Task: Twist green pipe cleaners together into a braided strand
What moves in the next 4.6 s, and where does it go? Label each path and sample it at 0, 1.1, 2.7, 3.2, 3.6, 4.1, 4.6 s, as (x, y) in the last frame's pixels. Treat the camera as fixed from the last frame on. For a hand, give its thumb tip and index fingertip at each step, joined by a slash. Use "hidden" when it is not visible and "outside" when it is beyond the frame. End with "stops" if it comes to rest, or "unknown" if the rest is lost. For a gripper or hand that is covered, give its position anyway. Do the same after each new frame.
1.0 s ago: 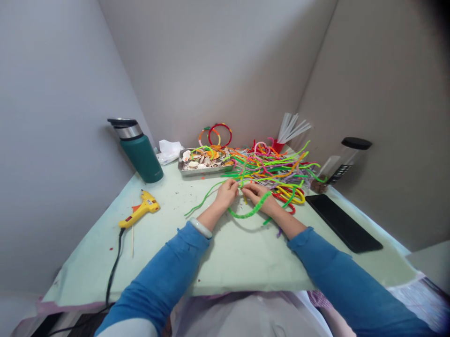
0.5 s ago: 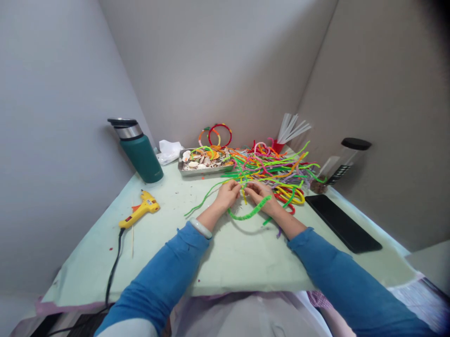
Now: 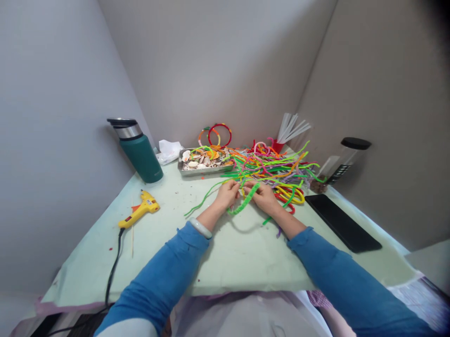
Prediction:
right hand: (247, 190)/(244, 190) (247, 187)/(244, 187) (248, 189)/(242, 183) (245, 190)/(239, 187) (247, 188)/(241, 182) stops

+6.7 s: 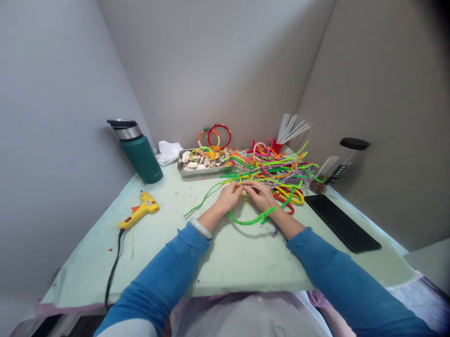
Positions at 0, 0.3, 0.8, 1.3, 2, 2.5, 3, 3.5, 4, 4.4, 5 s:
right hand: (246, 187)/(241, 185) (246, 186)/(243, 187) (247, 186)/(243, 187) (247, 187)/(244, 192) (246, 187)/(244, 193) (246, 187)/(247, 196) (246, 187)/(247, 197) (246, 188)/(247, 197) (246, 188)/(244, 196) stops

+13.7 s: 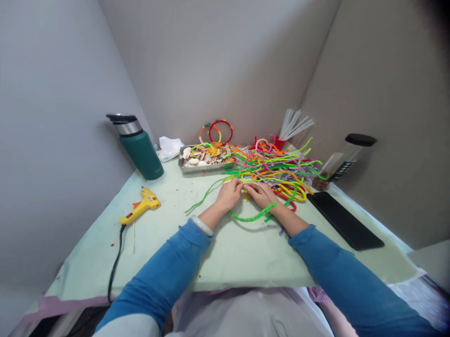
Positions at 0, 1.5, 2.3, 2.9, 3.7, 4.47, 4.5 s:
green and yellow twisted pipe cleaner strand: (247, 219) (244, 210) (245, 213) (245, 213) (247, 216) stops
left hand: (241, 185)/(243, 189) (233, 176)/(234, 180) (237, 179)/(238, 183) (237, 179)/(238, 182) (239, 180)/(240, 184) stops
right hand: (246, 187)/(243, 191) (246, 189)/(242, 186) (247, 188)/(243, 187) (246, 188)/(241, 183) (246, 187)/(243, 178) (246, 188)/(244, 179) (245, 189)/(243, 182)

